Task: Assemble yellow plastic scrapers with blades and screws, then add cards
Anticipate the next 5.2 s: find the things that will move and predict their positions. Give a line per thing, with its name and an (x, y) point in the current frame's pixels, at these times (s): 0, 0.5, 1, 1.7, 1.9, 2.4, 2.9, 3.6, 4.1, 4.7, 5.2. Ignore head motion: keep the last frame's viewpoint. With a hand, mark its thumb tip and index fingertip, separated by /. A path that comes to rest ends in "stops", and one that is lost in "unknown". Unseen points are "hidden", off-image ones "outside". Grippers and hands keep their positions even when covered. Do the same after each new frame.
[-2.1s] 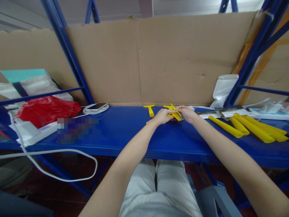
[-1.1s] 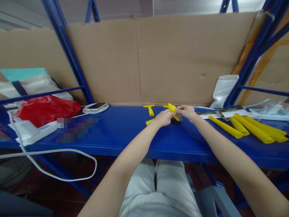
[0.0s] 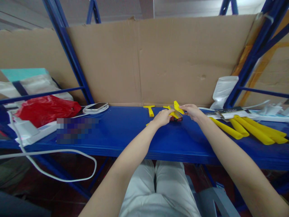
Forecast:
yellow plastic clamp plate: (178, 108) (177, 108) (176, 110) (176, 110) (175, 110) (175, 111) (175, 111) (177, 112) (176, 112) (176, 113) (177, 114)
right hand: (178, 107)/(179, 109) (178, 108)/(179, 109) (176, 110)/(177, 111) (174, 109)/(177, 111) (174, 110)/(178, 111) (177, 110)/(178, 112) (174, 109)/(178, 111) (175, 109)/(176, 111) (191, 109)/(187, 110) (191, 114)/(187, 114) (190, 115)/(188, 116)

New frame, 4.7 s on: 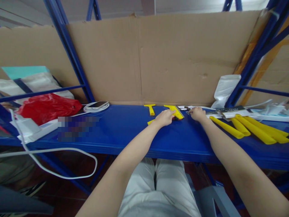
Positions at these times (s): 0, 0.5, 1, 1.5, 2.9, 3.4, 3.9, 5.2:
yellow long-handled scraper body: (168, 116) (169, 116) (169, 117) (169, 117) (166, 115) (159, 114) (161, 119) (162, 120)
yellow plastic clamp plate: (177, 112) (178, 113) (178, 114) (179, 116) (176, 110) (165, 99) (166, 107) (168, 107)
left hand: (173, 116)/(175, 112) (173, 117)/(176, 114) (174, 117)/(177, 115) (175, 117)/(177, 116) (168, 114)/(171, 106) (165, 107)/(168, 105) (168, 113)/(168, 112) (170, 114)/(171, 112)
right hand: (192, 113)/(188, 113) (190, 114)/(188, 115) (190, 114)/(189, 115) (177, 110)/(176, 112) (177, 107)/(176, 109) (191, 116)/(190, 119) (189, 116)/(185, 116) (174, 112)/(176, 109)

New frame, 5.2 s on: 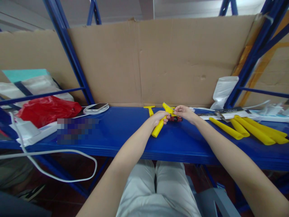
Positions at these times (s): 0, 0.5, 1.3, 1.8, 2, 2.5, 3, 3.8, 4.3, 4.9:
yellow long-handled scraper body: (162, 121) (162, 121) (159, 117) (157, 118) stops
yellow plastic clamp plate: (168, 108) (168, 107) (162, 104) (158, 104) stops
red and black screwdriver: (173, 119) (173, 119) (170, 119) (170, 116) (174, 110) (183, 102) stops
left hand: (169, 115)/(170, 114) (170, 115)/(170, 113) (164, 110)/(164, 109) (161, 110)/(160, 108) stops
right hand: (173, 113)/(175, 111) (173, 111)/(176, 110) (173, 117)/(174, 116) (172, 117)/(173, 117) (177, 103)/(178, 106) (192, 92)/(193, 97) (194, 92)/(195, 96) (193, 95)/(194, 94) (190, 95)/(193, 92) (192, 95)/(193, 97)

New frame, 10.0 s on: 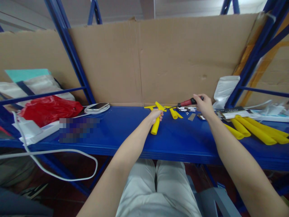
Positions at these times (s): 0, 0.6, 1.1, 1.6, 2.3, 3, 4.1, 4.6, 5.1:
right hand: (193, 95)/(196, 97) (197, 91)/(197, 93) (197, 90)/(200, 96) (198, 90)/(197, 94) (197, 91)/(198, 96) (197, 91)/(198, 96) (198, 91)/(198, 96) (194, 92)/(198, 98) (195, 94)/(201, 100)

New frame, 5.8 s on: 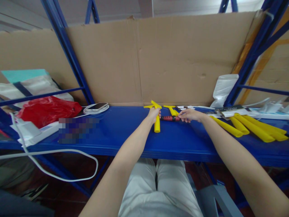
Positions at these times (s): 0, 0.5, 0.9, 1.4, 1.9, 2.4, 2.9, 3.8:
yellow long-handled scraper body: (157, 117) (158, 117) (158, 117) (159, 118) (160, 119) (163, 117) (163, 115) (164, 114)
yellow plastic clamp plate: (156, 105) (157, 105) (158, 105) (159, 104) (165, 107) (167, 105) (168, 104) (169, 107)
left hand: (161, 109)/(160, 108) (161, 110)/(161, 109) (162, 110)/(161, 109) (164, 111)/(163, 108) (164, 114)/(166, 107) (166, 113)/(171, 106) (167, 112)/(171, 105) (164, 116)/(171, 107)
right hand: (177, 118)/(179, 117) (189, 109)/(185, 108) (186, 108)/(182, 109) (187, 112)/(186, 113) (187, 112)/(186, 114) (173, 107)/(173, 108) (173, 106)/(173, 104) (173, 105)/(175, 109)

